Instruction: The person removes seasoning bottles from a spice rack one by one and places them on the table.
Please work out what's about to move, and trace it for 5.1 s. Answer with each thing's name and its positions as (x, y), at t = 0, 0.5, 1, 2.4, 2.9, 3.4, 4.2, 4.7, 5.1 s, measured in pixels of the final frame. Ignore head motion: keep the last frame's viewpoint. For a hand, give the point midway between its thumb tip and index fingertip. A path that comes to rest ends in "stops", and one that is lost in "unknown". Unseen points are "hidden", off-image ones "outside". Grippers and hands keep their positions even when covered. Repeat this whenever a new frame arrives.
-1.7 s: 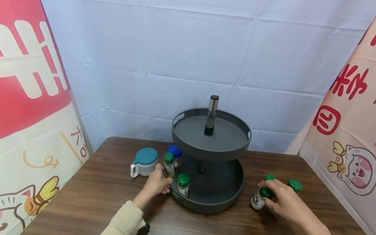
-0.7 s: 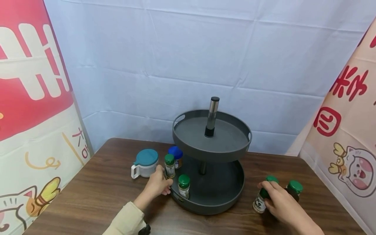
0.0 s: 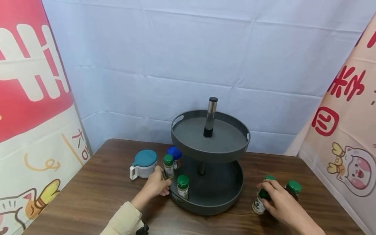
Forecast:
green-capped spice bottle with dark-patterned label: (260, 203) (270, 200) stops
left hand: (171, 175) (170, 179) (170, 184) (171, 186) (180, 188) (183, 186) (190, 183) (201, 184) (199, 189)
right hand: (263, 195) (262, 193) (259, 192) (240, 189) (240, 192) stops

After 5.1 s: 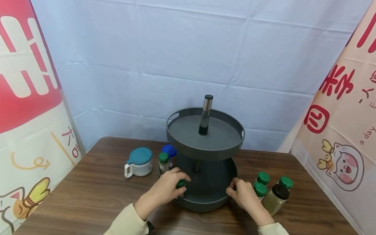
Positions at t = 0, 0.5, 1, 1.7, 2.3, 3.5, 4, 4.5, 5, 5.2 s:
green-capped spice bottle with pale seasoning: (181, 186) (181, 186) (181, 186) (180, 184) (173, 179) (149, 183) (138, 181) (128, 178) (122, 178) (121, 178)
left hand: (192, 185) (192, 185) (192, 185) (191, 181) (185, 174) (161, 176) (149, 173) (139, 171) (132, 171) (132, 171)

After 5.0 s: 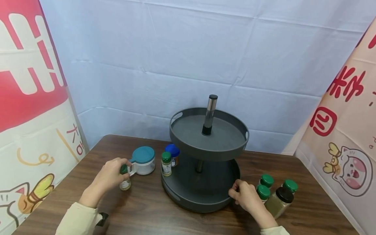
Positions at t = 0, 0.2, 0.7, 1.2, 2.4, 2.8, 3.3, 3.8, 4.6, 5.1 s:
left hand: (135, 169) (135, 169) (135, 170) (135, 170) (136, 169) (140, 171) (144, 172) (152, 174) (158, 181) (160, 180)
right hand: (237, 192) (237, 192) (236, 191) (236, 191) (235, 190) (235, 192) (231, 192) (220, 194) (206, 198) (201, 203)

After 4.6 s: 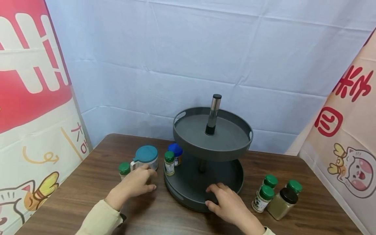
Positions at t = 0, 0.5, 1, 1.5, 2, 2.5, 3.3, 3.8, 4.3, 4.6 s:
left hand: (161, 180) (164, 179) (163, 179) (163, 180) (165, 183) (171, 193) (183, 207) (186, 212) (183, 210) (179, 205)
right hand: (209, 197) (204, 203) (204, 204) (205, 204) (212, 206) (222, 205) (233, 201) (237, 198) (232, 198) (226, 198)

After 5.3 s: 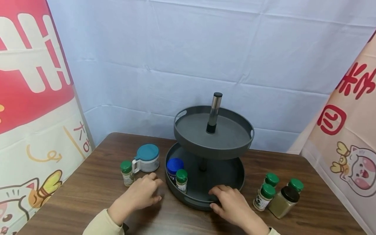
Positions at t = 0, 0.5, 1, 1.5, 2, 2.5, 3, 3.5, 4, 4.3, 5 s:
left hand: (166, 191) (162, 187) (161, 187) (164, 190) (173, 196) (183, 210) (191, 223) (193, 225) (187, 218) (182, 212) (170, 199)
right hand: (213, 199) (208, 202) (208, 203) (210, 203) (219, 203) (226, 201) (232, 199) (235, 199) (226, 205) (223, 206) (216, 206)

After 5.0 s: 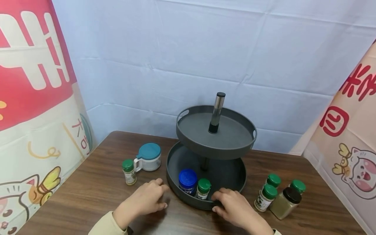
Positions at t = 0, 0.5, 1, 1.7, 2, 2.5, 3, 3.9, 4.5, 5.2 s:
left hand: (172, 198) (170, 196) (173, 199) (186, 208) (191, 211) (199, 220) (207, 227) (199, 219) (189, 207) (179, 186)
right hand: (216, 205) (217, 204) (218, 204) (226, 202) (230, 201) (236, 198) (239, 195) (239, 196) (237, 189) (230, 186)

